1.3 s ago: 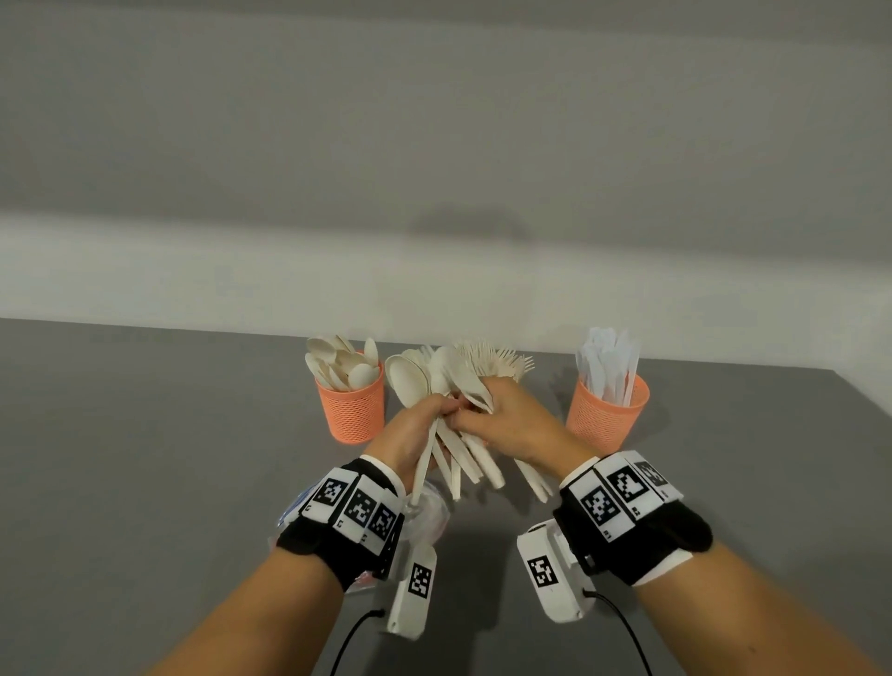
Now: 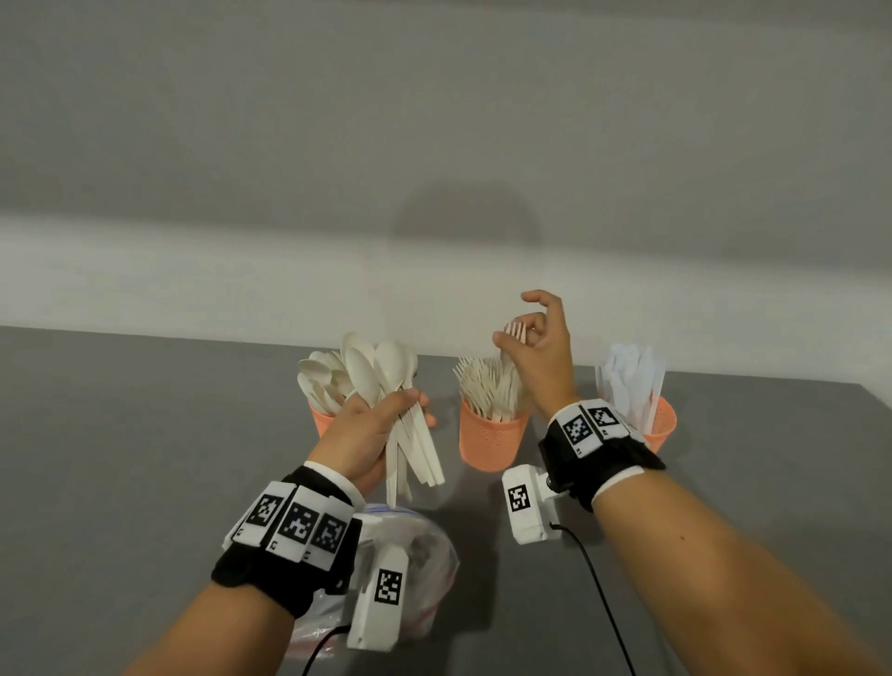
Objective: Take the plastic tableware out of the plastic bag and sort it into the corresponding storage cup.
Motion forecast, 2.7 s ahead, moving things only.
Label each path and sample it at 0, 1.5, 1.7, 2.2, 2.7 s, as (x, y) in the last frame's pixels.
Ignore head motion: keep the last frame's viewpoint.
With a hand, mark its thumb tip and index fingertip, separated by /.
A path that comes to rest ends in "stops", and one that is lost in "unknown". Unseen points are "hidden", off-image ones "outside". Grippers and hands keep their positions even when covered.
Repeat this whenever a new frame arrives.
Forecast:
bunch of white plastic spoons: (394, 407) (445, 358) (426, 327) (396, 327) (355, 381)
left hand: (417, 390)/(425, 388) (354, 405)/(298, 351) (378, 409)/(311, 336) (363, 386)/(328, 347) (330, 357)/(329, 331)
right hand: (497, 335)/(520, 298) (414, 342)/(420, 348) (389, 306)/(400, 318) (365, 305)/(371, 326) (348, 318)/(366, 300)

